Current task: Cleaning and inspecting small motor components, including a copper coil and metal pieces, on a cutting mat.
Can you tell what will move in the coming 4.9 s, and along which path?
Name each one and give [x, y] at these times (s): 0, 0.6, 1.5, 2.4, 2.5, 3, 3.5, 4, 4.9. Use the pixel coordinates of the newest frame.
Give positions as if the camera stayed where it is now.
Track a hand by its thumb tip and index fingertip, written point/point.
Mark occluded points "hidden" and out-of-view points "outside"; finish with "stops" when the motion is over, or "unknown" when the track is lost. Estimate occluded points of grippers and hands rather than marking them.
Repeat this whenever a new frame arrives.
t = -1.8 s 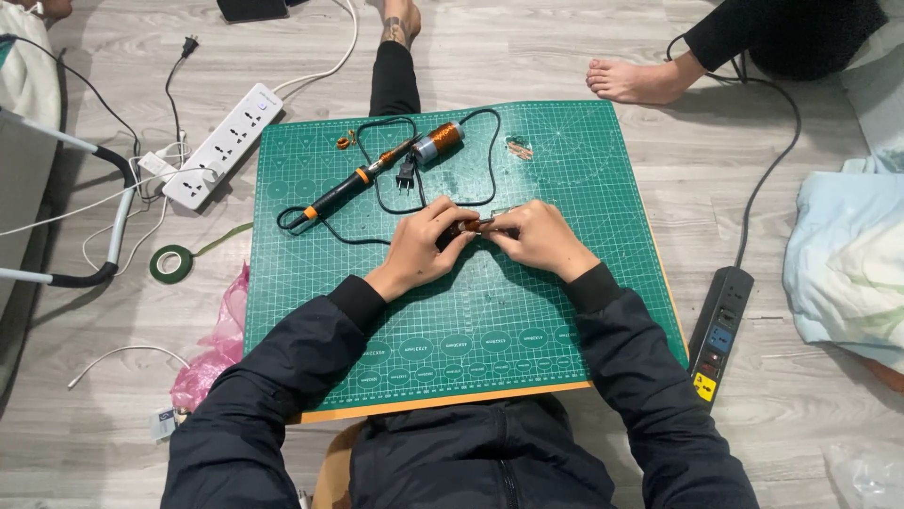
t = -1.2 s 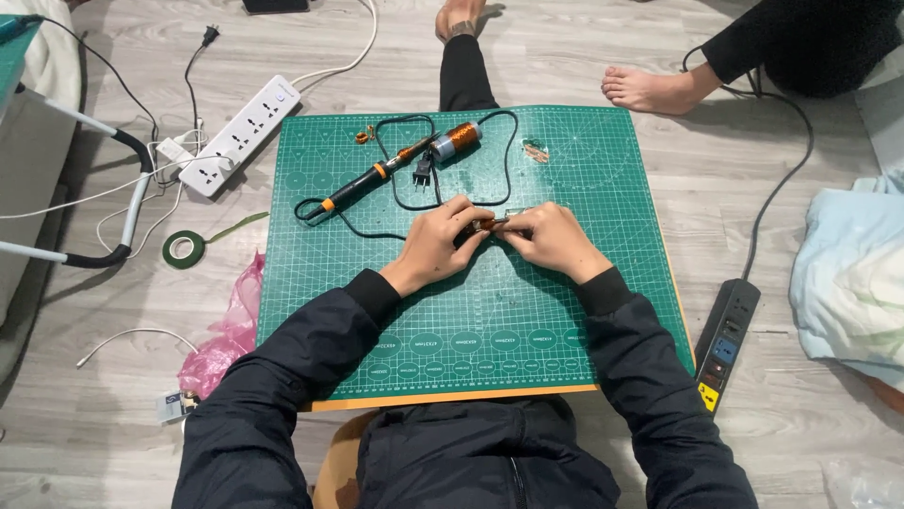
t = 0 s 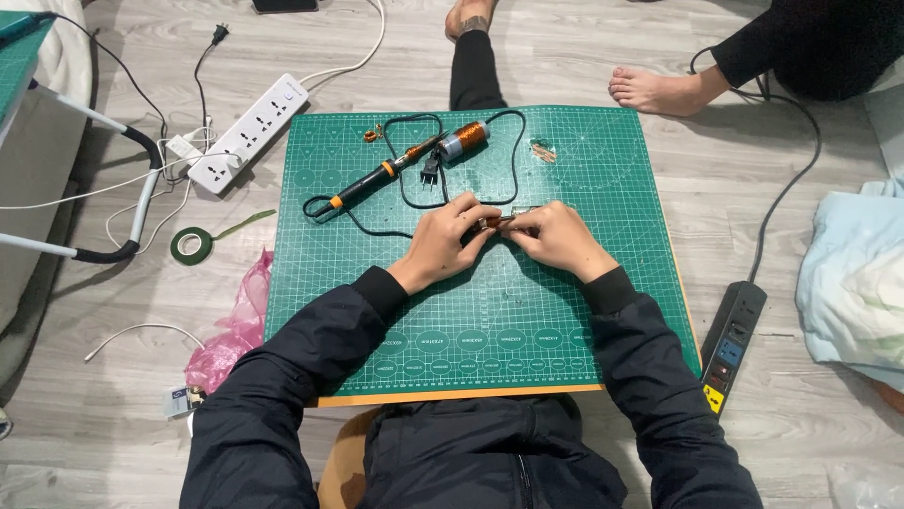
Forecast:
small motor rotor with copper coil and metal shaft: [483, 225] [487, 242] [488, 243] [482, 235] [485, 232] [463, 211] [473, 235] [478, 243] [467, 221]
left hand: [491, 228]/[499, 216] [500, 246]/[506, 235] [500, 248]/[503, 237] [498, 239]/[500, 206] [499, 234]/[502, 212] [485, 203]/[488, 195] [498, 235]/[501, 227] [500, 249]/[505, 222] [491, 213]/[492, 205]
right hand: [512, 236]/[506, 232] [511, 223]/[509, 224] [515, 226]/[508, 225] [513, 211]/[510, 213] [512, 211]/[510, 216] [511, 220]/[493, 214] [504, 233]/[492, 232] [517, 211]/[518, 213] [512, 229]/[496, 232]

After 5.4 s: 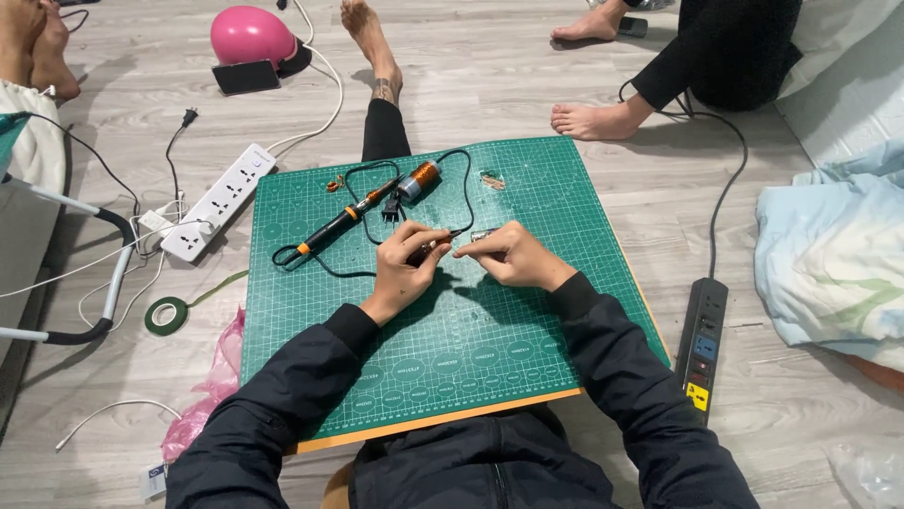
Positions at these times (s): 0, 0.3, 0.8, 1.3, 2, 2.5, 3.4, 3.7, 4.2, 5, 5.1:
small motor rotor with copper coil and metal shaft: [425, 249] [429, 255] [438, 272] [439, 273] [444, 281] [441, 275] [424, 243] [413, 237] [435, 271] [427, 254] [420, 250]
left hand: [448, 239]/[448, 231] [451, 246]/[454, 239] [464, 274]/[466, 265] [465, 275]/[466, 267] [467, 282]/[470, 276] [467, 275]/[467, 268] [449, 235]/[448, 230] [438, 227]/[439, 222] [461, 273]/[462, 264] [452, 248]/[451, 243] [446, 240]/[444, 235]
right hand: [476, 252]/[452, 255] [477, 252]/[456, 255] [472, 249]/[468, 251] [468, 244]/[466, 245] [469, 238]/[471, 240] [474, 226]/[470, 227] [466, 243]/[462, 247] [462, 248]/[449, 249] [466, 249]/[462, 248] [460, 246]/[472, 252] [460, 248]/[463, 253]

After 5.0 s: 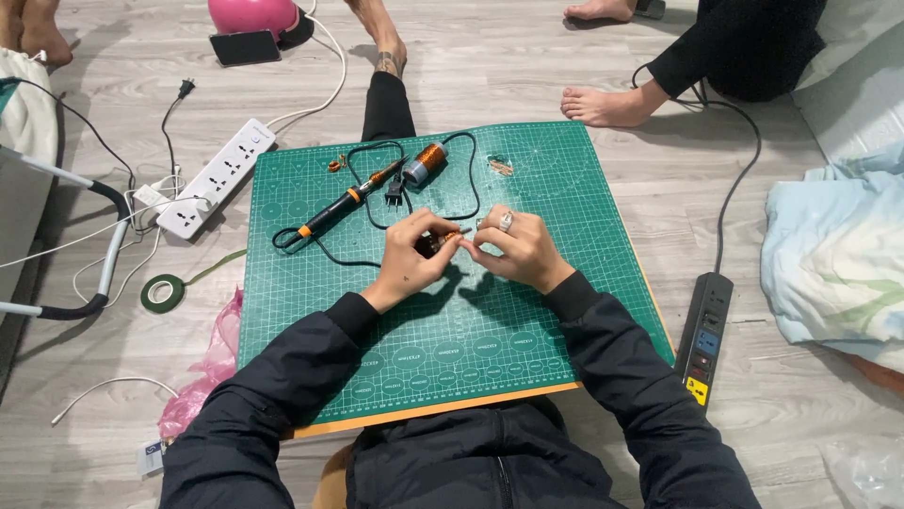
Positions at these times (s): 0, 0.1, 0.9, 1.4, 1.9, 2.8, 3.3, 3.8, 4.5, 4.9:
small motor rotor with copper coil and metal shaft: [432, 243] [425, 239] [418, 231] [418, 230] [430, 253] [437, 253] [416, 229] [418, 227] [414, 223] [418, 234]
left hand: [458, 238]/[457, 233] [452, 229]/[451, 224] [441, 225]/[443, 217] [438, 220]/[441, 213] [458, 255]/[459, 249] [461, 252]/[462, 247] [436, 220]/[439, 213] [433, 221]/[435, 212] [427, 213]/[430, 204] [438, 228]/[440, 221]
right hand: [467, 236]/[478, 243] [466, 238]/[469, 243] [469, 234]/[454, 242] [469, 238]/[450, 242] [470, 234]/[460, 233] [470, 231]/[483, 241] [460, 242]/[452, 247] stops

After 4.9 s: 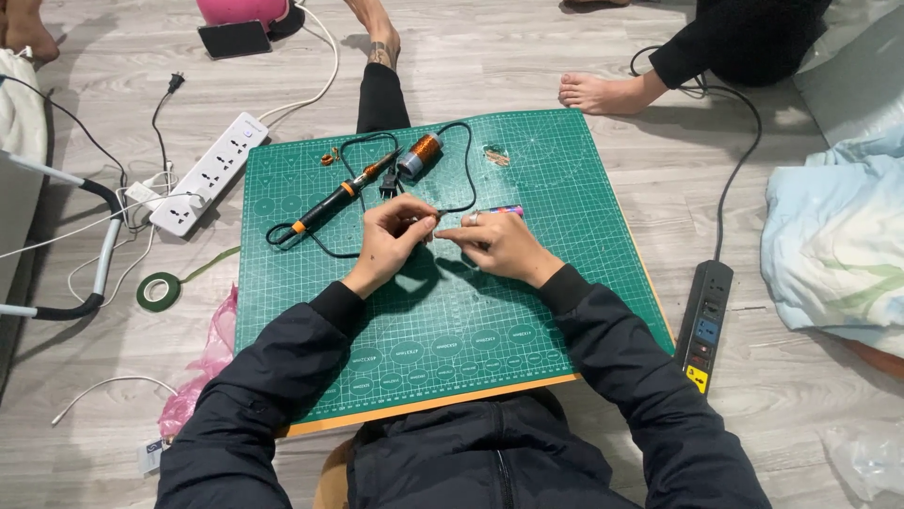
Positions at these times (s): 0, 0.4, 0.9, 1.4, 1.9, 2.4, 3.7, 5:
small motor rotor with copper coil and metal shaft: [414, 226] [433, 256] [441, 253] [421, 235] [418, 225] [434, 243] [424, 233] [428, 242]
left hand: [433, 220]/[435, 213] [454, 267]/[454, 237] [463, 259]/[454, 257] [447, 230]/[451, 226] [438, 217]/[442, 209] [452, 238]/[459, 235] [442, 222]/[444, 219] [455, 233]/[449, 227]
right hand: [458, 235]/[443, 238] [462, 223]/[459, 223] [460, 234]/[466, 232] [462, 230]/[462, 235] [451, 238]/[455, 246] [465, 229]/[476, 233] [459, 232]/[459, 233] [457, 238]/[452, 221]

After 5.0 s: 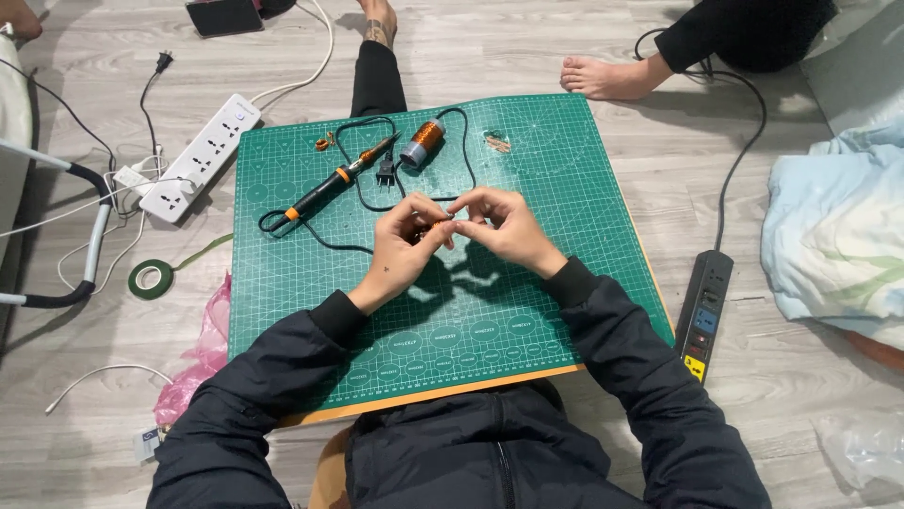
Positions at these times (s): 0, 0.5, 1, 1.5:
small motor rotor with copper coil and metal shaft: [427, 230] [441, 236] [443, 233] [446, 226]

